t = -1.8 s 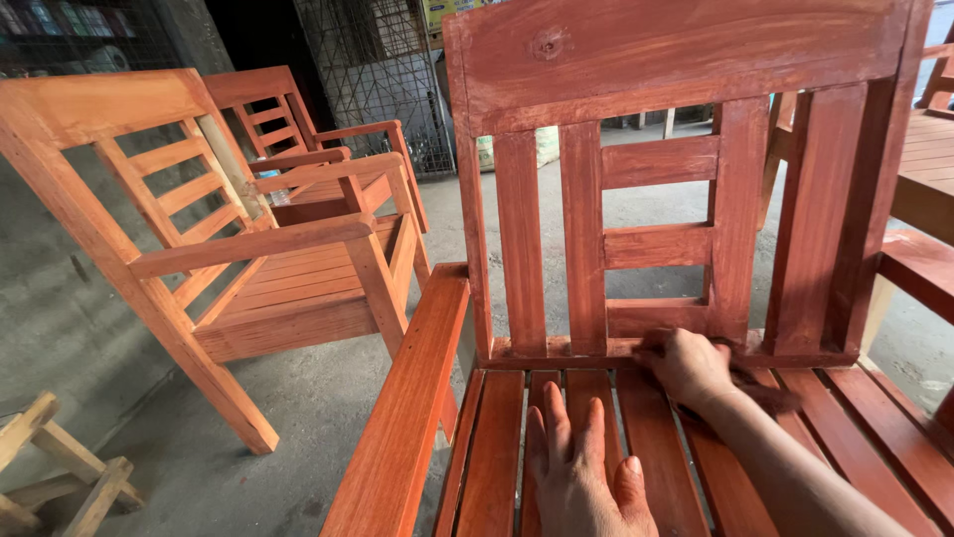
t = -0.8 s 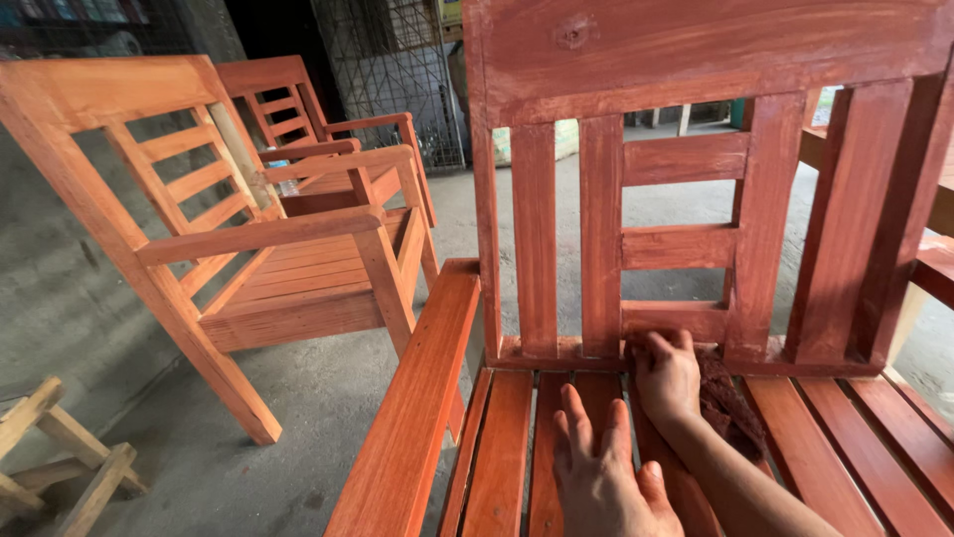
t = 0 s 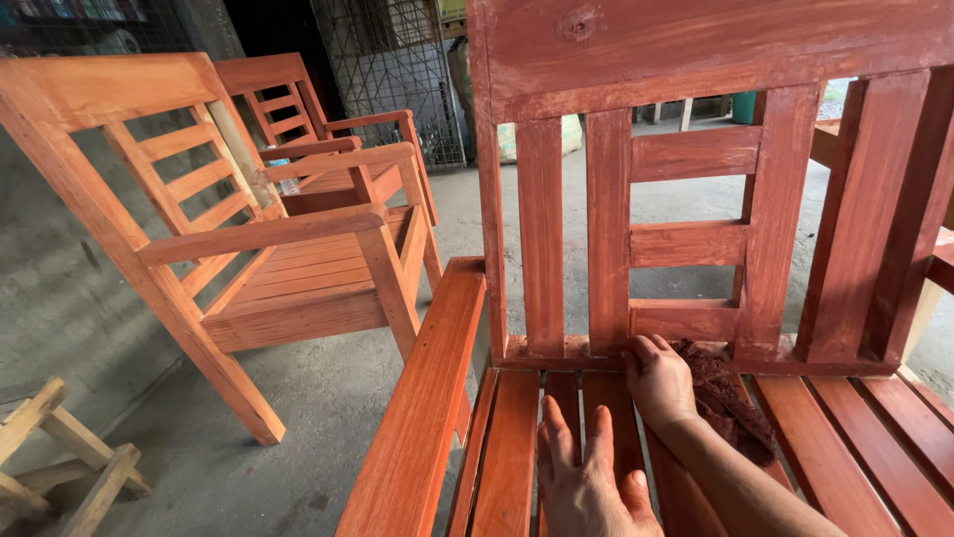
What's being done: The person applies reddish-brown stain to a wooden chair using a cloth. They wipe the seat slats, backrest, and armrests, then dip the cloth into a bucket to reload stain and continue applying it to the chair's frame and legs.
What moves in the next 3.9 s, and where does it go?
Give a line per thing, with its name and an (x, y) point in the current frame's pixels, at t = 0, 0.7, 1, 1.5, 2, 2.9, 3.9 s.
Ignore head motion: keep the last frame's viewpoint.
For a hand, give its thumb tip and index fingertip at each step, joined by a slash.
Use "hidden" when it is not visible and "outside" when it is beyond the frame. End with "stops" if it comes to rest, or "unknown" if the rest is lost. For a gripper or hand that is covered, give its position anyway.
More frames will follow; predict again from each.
dark stain-soaked cloth: (721, 395) (712, 396) (703, 394) (708, 396) (704, 393) (696, 395) (740, 344)
left hand: (633, 479)/(600, 410) (606, 474)/(580, 404) (621, 476)/(583, 411) (611, 468)/(587, 406) (609, 474)/(596, 409) (620, 476)/(591, 410) (658, 468)/(627, 396)
right hand: (623, 344)/(622, 336) (609, 360)/(606, 353) (598, 351)/(595, 344) (617, 367)/(604, 346) (606, 369)/(588, 346) (604, 367)/(589, 350) (756, 333)/(760, 306)

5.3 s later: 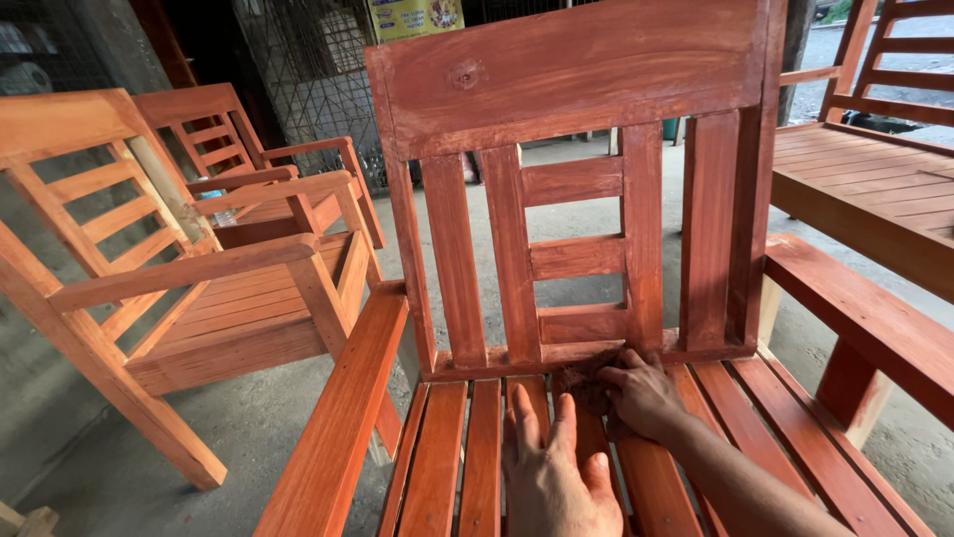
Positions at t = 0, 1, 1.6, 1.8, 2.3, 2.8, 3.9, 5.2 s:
dark stain-soaked cloth: (592, 383) (630, 512) outside outside (573, 374) (565, 386) outside hidden
left hand: (594, 462)/(562, 398) (606, 499)/(568, 419) (594, 485)/(558, 406) (589, 477)/(552, 404) (610, 470)/(574, 405) (561, 479)/(529, 414) outside/(707, 481) outside/(426, 508)
right hand: (603, 389)/(591, 370) (643, 530)/(621, 510) outside outside/(652, 531) (585, 352)/(577, 337) (566, 398)/(565, 373) outside outside

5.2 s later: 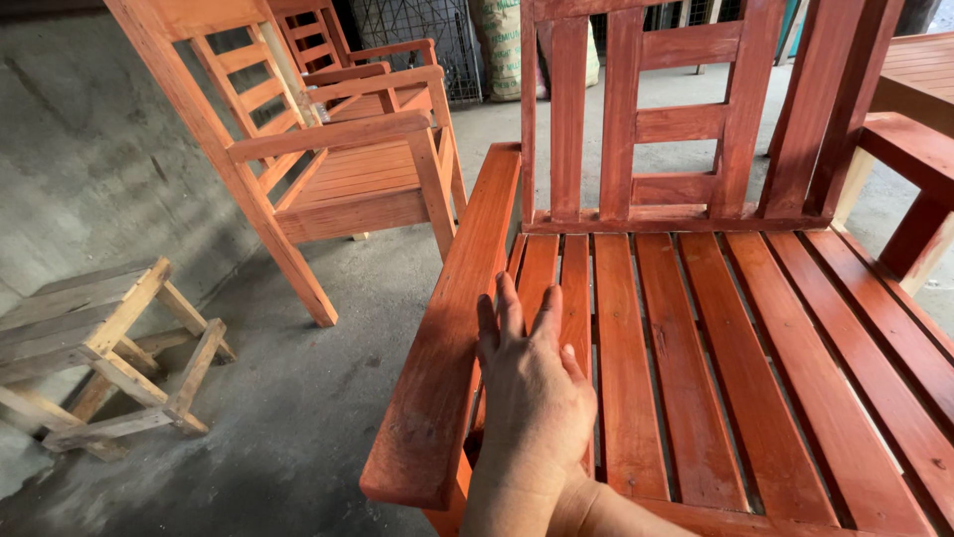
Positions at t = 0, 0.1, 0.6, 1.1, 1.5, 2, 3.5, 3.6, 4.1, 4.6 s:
dark stain-soaked cloth: hidden hidden hidden hidden (918, 450) (900, 511) (689, 479) (695, 494) outside outside
left hand: (564, 349)/(546, 283) (566, 354)/(551, 285) (582, 352)/(576, 289) (637, 350)/(632, 272) (758, 352)/(761, 278) (848, 361)/(880, 281) (735, 330)/(739, 256) (744, 327)/(752, 253) (814, 349)/(825, 278) outside
right hand: (474, 473)/(467, 442) (470, 473)/(463, 441) (474, 479)/(467, 445) (604, 450)/(597, 409) (898, 449)/(916, 437) (894, 525)/(913, 510) (657, 430)/(663, 400) (670, 447)/(668, 433) (689, 499)/(676, 476) outside

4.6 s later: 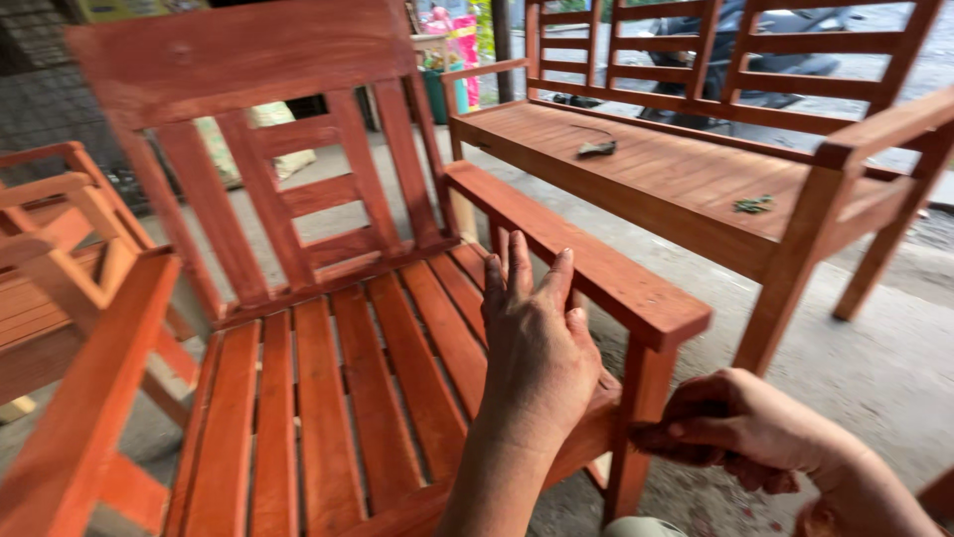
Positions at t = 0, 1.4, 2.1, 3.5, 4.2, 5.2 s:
partly stained wooden armchair: (358, 298) (358, 298) (360, 302) (383, 300) (373, 297) (344, 304)
left hand: (574, 312)/(562, 257) (825, 446)/(792, 363) (708, 283)/(680, 254) (710, 333)/(681, 287) (715, 367)/(667, 309) (692, 393)/(665, 395)
right hand: (687, 434)/(684, 440) (808, 401)/(784, 387) (648, 270)/(619, 259) (646, 303)/(597, 269) (623, 267)/(587, 256) (524, 239)/(508, 247)

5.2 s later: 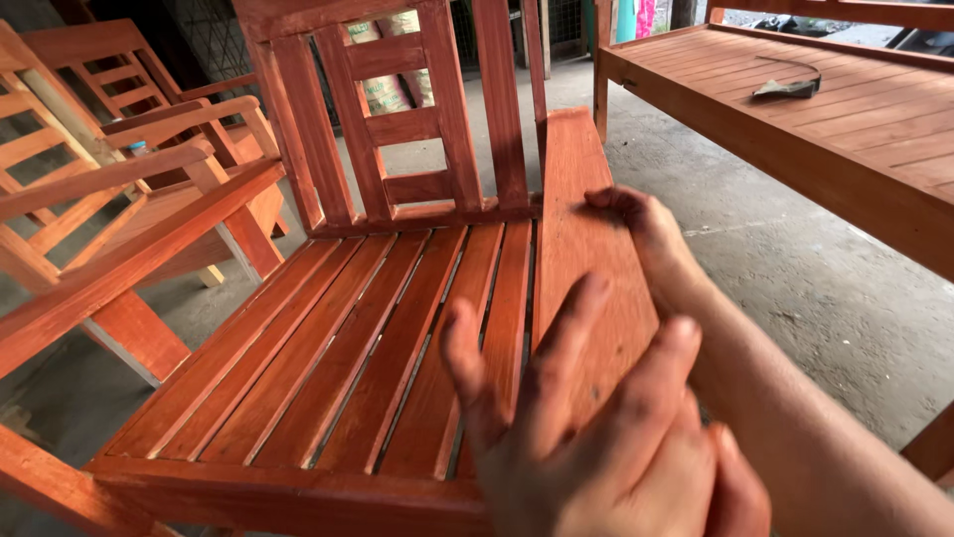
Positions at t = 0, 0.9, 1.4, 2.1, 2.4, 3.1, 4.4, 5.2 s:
partly stained wooden armchair: (420, 242) (408, 249) (404, 251) (419, 247) (397, 279) (404, 307) (407, 279) (493, 258)
left hand: (704, 439)/(668, 429) (652, 437)/(634, 409) (638, 397)/(613, 303) (671, 461)/(685, 399) outside outside outside (215, 341)/(213, 311)
right hand: (606, 198)/(586, 205) (563, 169)/(547, 174) (549, 168)/(529, 170) (587, 187)/(564, 183) (550, 233)/(539, 231) (526, 252)/(497, 246) (519, 352)/(489, 326) (443, 277)/(455, 273)

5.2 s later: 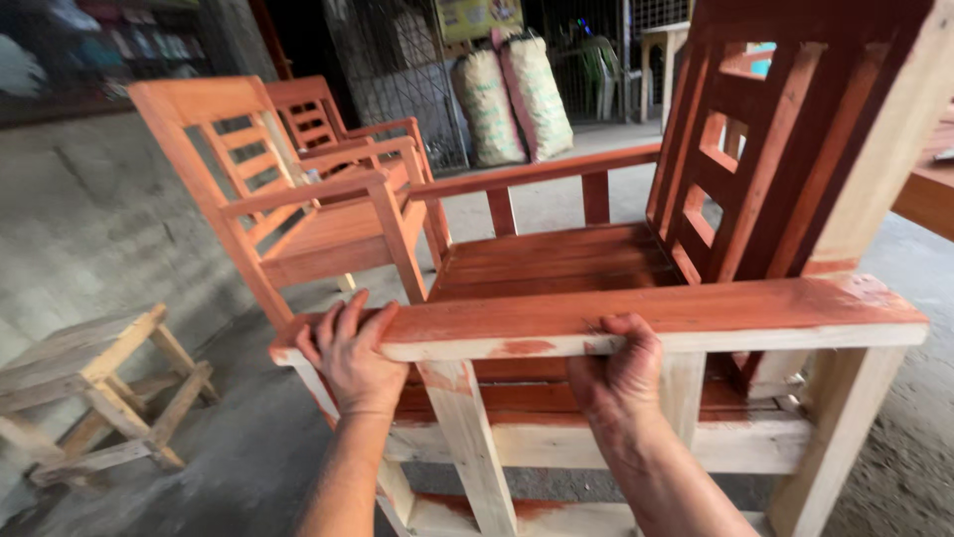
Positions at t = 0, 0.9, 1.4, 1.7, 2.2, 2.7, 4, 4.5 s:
partly stained wooden armchair: (626, 298) (627, 293) (621, 275) (624, 270) (638, 297) stops
left hand: (391, 338)/(395, 312) (478, 393)/(399, 396) (523, 386)/(456, 391) (540, 366)/(472, 370) (672, 383)/(595, 355) outside outside outside
right hand: (610, 308)/(621, 306) (819, 390)/(860, 388) (874, 331)/(901, 321) (858, 304)/(885, 284) outside outside outside outside

